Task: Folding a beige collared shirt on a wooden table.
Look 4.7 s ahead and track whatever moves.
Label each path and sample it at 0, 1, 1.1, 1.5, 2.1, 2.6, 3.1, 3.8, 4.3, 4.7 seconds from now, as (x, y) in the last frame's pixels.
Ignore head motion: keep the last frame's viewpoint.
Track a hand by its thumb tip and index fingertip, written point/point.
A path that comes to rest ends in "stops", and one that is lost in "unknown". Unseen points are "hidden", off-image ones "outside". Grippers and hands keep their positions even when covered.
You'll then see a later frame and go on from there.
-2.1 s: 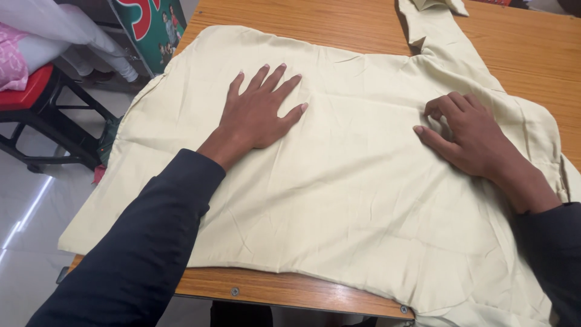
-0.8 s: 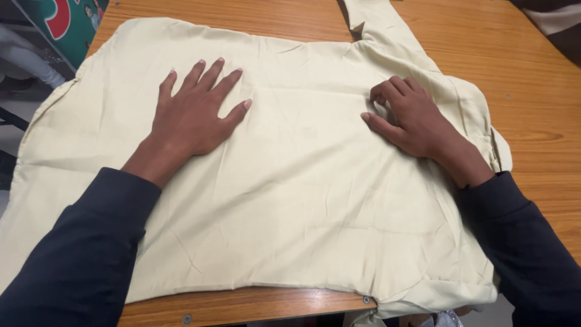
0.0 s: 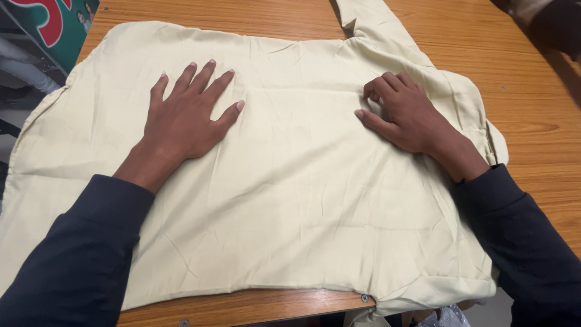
beige collared shirt: (258, 163) (258, 163) (258, 163) (258, 163) (258, 163) (258, 163) (258, 163) (280, 145) (270, 142) (275, 136)
left hand: (237, 107)/(228, 73) (236, 107)/(227, 74) (238, 107)/(228, 73) (241, 107)/(231, 72) (240, 105)/(230, 71) (240, 106)/(231, 71) (241, 106)/(232, 72) (270, 160)/(271, 111) (274, 154)/(270, 107) (289, 170)/(284, 115)
right hand: (359, 115)/(368, 97) (359, 115)/(367, 96) (359, 115)/(367, 96) (362, 115)/(369, 96) (363, 112)/(371, 94) (364, 112)/(372, 94) (371, 128)/(376, 100) (351, 142)/(355, 74) (356, 147)/(353, 98) (355, 130)/(349, 90)

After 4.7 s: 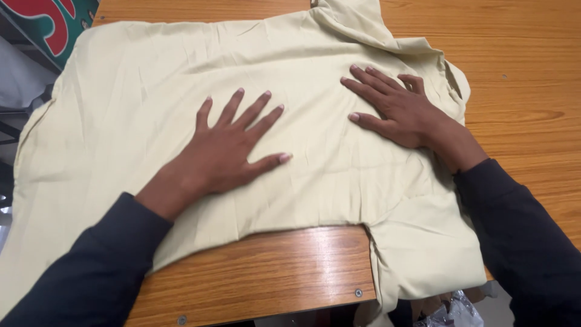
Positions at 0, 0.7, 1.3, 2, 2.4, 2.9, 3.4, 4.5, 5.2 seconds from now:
beige collared shirt: (271, 125) (258, 118) (240, 120) (263, 122) (268, 126) (263, 145) (268, 144) (276, 136) (278, 135)
left hand: (287, 160)/(280, 106) (175, 146)/(166, 106) (65, 149)/(39, 114) (242, 70)/(232, 37) (145, 55)/(120, 27) (182, 56)/(157, 13) (108, 39)/(81, 10) (97, 124)/(71, 85) (155, 221)/(142, 169)
right hand: (352, 118)/(345, 79) (362, 109)/(354, 69) (365, 124)/(359, 75) (368, 109)/(367, 72) (374, 99)/(372, 67) (376, 100)/(377, 70) (380, 100)/(385, 63) (391, 96)/(395, 68) (407, 209)/(404, 159)

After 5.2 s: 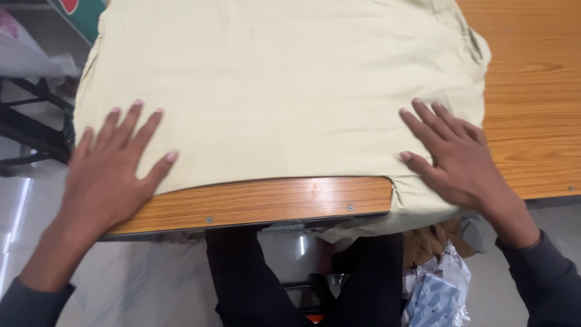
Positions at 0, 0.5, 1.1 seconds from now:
beige collared shirt: (286, 77) (260, 111) (260, 111)
left hand: (174, 158)/(160, 112) (291, 221)/(290, 176) (190, 232)/(148, 196)
right hand: (405, 156)/(406, 111) (370, 206)/(383, 161) (396, 239)/(446, 199)

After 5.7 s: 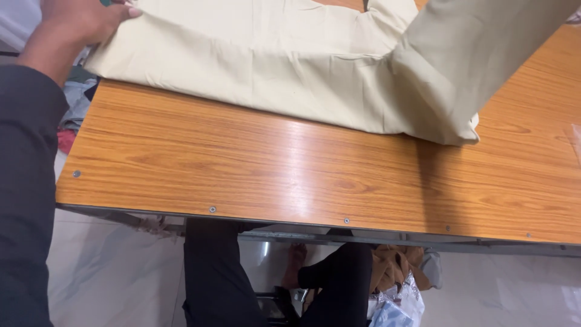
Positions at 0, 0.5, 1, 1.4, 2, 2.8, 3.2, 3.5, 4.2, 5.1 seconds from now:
beige collared shirt: (295, 64) (295, 64) (295, 64) (291, 49) (305, 47) (308, 49) (305, 49) (305, 49) (305, 49) (309, 78)
left hand: (131, 13)/(112, 7) (312, 5)/(325, 7) (318, 6)/(338, 11) outside outside (120, 16)/(128, 3) (206, 17)/(221, 7) (282, 68)/(282, 38) (209, 53)/(198, 16) (199, 87)/(189, 46)

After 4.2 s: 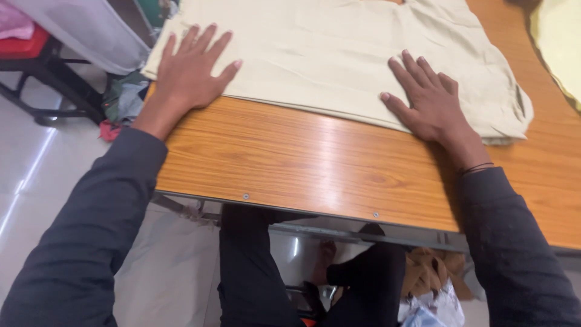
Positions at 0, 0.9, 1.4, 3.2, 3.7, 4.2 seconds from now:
beige collared shirt: (336, 59) (337, 87) (322, 131) (321, 115) stops
left hand: (239, 65)/(230, 30) (229, 100)/(220, 60) (219, 138)/(209, 95) (214, 1)/(214, 1) outside outside
right hand: (385, 98)/(394, 62) (466, 152)/(481, 114) (472, 206)/(487, 163) (478, 58)/(488, 38) (482, 37)/(480, 38) (554, 24)/(507, 29)

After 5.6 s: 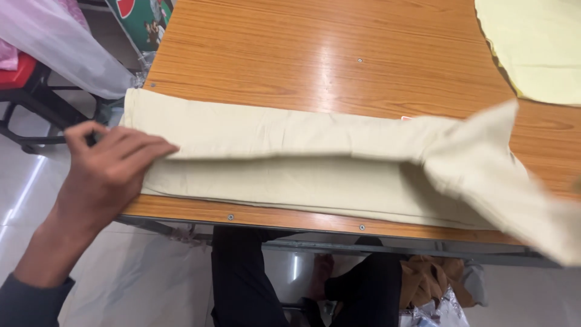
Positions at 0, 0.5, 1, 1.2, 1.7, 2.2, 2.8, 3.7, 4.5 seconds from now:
beige collared shirt: (313, 159) (314, 162) (315, 161) (317, 165) (310, 148) (314, 142) (316, 151) (309, 144) (322, 132)
left hand: (149, 152)/(173, 147) (164, 178)/(166, 164) (414, 233)/(435, 143) (386, 184)/(382, 164) (210, 87)/(209, 71) (164, 64)/(162, 47) (168, 108)/(163, 89) (234, 129)/(226, 92) (203, 149)/(186, 114)

